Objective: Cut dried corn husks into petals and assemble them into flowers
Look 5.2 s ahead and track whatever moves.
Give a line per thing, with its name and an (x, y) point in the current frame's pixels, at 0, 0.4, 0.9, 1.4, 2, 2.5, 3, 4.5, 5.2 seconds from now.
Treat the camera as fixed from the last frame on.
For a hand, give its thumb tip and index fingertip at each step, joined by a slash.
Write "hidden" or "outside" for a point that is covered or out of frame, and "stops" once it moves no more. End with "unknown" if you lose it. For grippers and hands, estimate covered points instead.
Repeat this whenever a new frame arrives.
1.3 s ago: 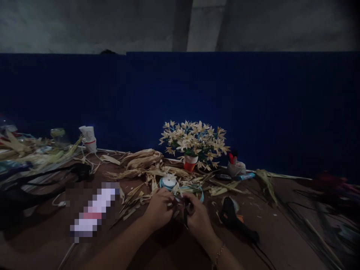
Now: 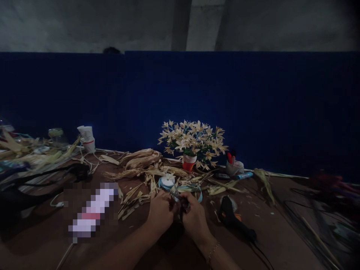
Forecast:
black-handled scissors: (181, 204) (183, 207) (192, 203) (196, 200) (190, 202) stops
small corn husk petal: (174, 197) (163, 198) (163, 192) (164, 194) hidden hidden hidden hidden hidden
thin flower stem: hidden hidden hidden hidden hidden hidden (177, 181) (196, 183) (170, 188)
left hand: (177, 204)/(176, 207) (160, 191)/(162, 192) (159, 192)/(165, 193) (164, 193)/(163, 195) (166, 193)/(165, 197) (163, 188)/(163, 194) (162, 187)/(164, 183) (152, 179)/(153, 179) (152, 182)/(153, 181)
right hand: (184, 205)/(178, 197) (182, 206)/(180, 198) (186, 203)/(188, 191) (193, 200)/(199, 197) (194, 201)/(196, 202) (181, 193)/(175, 187) (189, 178)/(186, 177) (202, 180)/(198, 181) (188, 189)/(185, 190)

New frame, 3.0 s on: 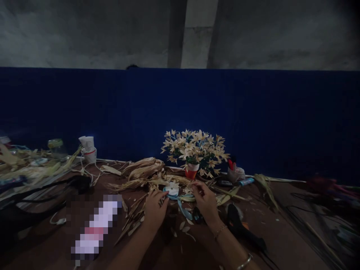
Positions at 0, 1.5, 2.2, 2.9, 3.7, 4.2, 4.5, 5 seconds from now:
thin flower stem: (183, 190) (201, 191) (176, 198) hidden hidden (178, 202) (178, 208) (178, 209)
left hand: (168, 197)/(169, 193) (159, 189)/(158, 189) (158, 192)/(158, 191) (159, 193)/(160, 188) (168, 199)/(171, 194) (175, 202)/(175, 200) (179, 205)/(176, 207) (178, 205)/(176, 209)
right hand: (194, 187)/(191, 185) (207, 188)/(204, 189) (194, 197)/(191, 199) (224, 182)/(223, 175) (209, 191)/(204, 181) (176, 207)/(181, 202) (176, 212)/(181, 213) (180, 209)/(181, 215)

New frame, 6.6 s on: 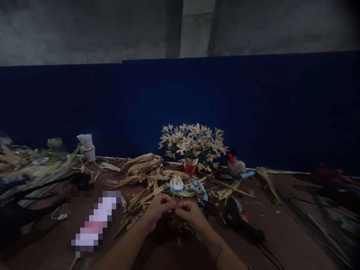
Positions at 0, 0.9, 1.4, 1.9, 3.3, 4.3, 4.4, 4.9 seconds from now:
thin flower stem: (175, 208) (177, 205) (176, 204) (196, 192) (176, 195) (175, 200) (176, 202) (179, 207)
left hand: (177, 203)/(173, 205) (177, 203)/(175, 203) (173, 205)/(174, 207) (151, 184)/(150, 186) (170, 193)/(175, 202) (172, 202)/(175, 201) (173, 202)/(177, 200) (180, 210)/(185, 210)
right hand: (174, 208)/(177, 214) (177, 203)/(180, 209) (178, 207)/(178, 211) (205, 191)/(204, 192) (181, 199)/(177, 197) (176, 200)/(176, 205) (177, 201)/(177, 207) (179, 208)/(180, 215)

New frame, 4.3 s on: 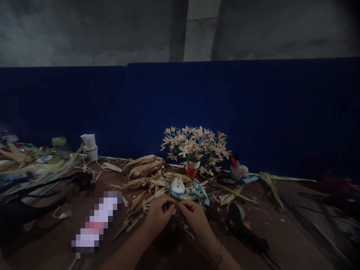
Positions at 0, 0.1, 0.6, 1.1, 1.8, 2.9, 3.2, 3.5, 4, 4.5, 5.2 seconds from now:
thin flower stem: (177, 203) (177, 205) (180, 211) (176, 207) (178, 207) (177, 199) (176, 202) (176, 202) (177, 200) (177, 203) (177, 204)
left hand: (173, 205)/(176, 204) (174, 205)/(178, 204) (181, 214)/(186, 214) (174, 206)/(176, 210) (176, 208)/(177, 209) (172, 198)/(171, 205) (174, 202)/(174, 208) (173, 203)/(173, 208) (172, 200)/(172, 205) (175, 206)/(177, 207) (175, 199)/(175, 203)
right hand: (177, 203)/(177, 208) (178, 204)/(178, 210) (180, 212)/(181, 218) (179, 208)/(181, 211) (178, 206)/(180, 208) (186, 206)/(181, 194) (181, 206)/(176, 207) (182, 205)/(178, 208) (185, 203)/(181, 200) (181, 206)/(179, 209) (177, 210)/(177, 215)

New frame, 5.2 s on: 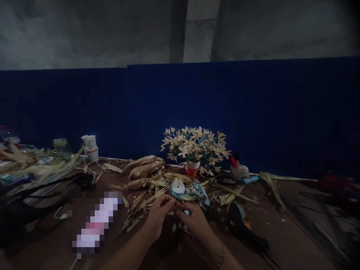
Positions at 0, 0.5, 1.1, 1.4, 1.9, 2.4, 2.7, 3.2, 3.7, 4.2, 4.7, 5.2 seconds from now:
black hot glue gun: (241, 227) (241, 227) (241, 227) (241, 227) (241, 227) (241, 227) (241, 227) (241, 227) (241, 227) (241, 227) (235, 215) (238, 207)
left hand: (174, 199)/(175, 203) (177, 202)/(178, 195) (179, 206)/(179, 214) (181, 207)/(180, 218) (182, 209)/(181, 217) (182, 210)/(179, 213) (182, 208)/(180, 211) (182, 210)/(181, 213) (181, 209)/(182, 212) (178, 211)/(182, 214) (176, 204)/(177, 207) (175, 201)/(176, 204)
right hand: (176, 210)/(177, 215) (179, 204)/(177, 208) (182, 203)/(179, 202) (182, 202)/(185, 208) (182, 202)/(183, 210) (182, 203)/(183, 209) (181, 202)/(182, 205) (180, 202)/(184, 207) (180, 203)/(184, 208) (184, 200)/(190, 208) (224, 201)/(223, 192) (229, 213)/(238, 206)

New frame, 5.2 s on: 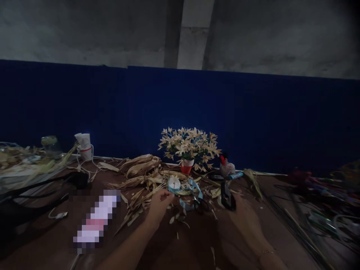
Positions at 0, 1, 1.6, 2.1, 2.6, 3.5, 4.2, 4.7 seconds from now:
black hot glue gun: (227, 197) (189, 206) (190, 205) (189, 206) (190, 206) (197, 201) (227, 210) (229, 213)
right hand: (220, 203)/(227, 197) (186, 206)/(186, 208) (186, 206)/(187, 208) (186, 207)/(186, 209) (186, 207)/(188, 209) (191, 204)/(190, 201) (234, 218)/(233, 211) (181, 214)/(181, 212)

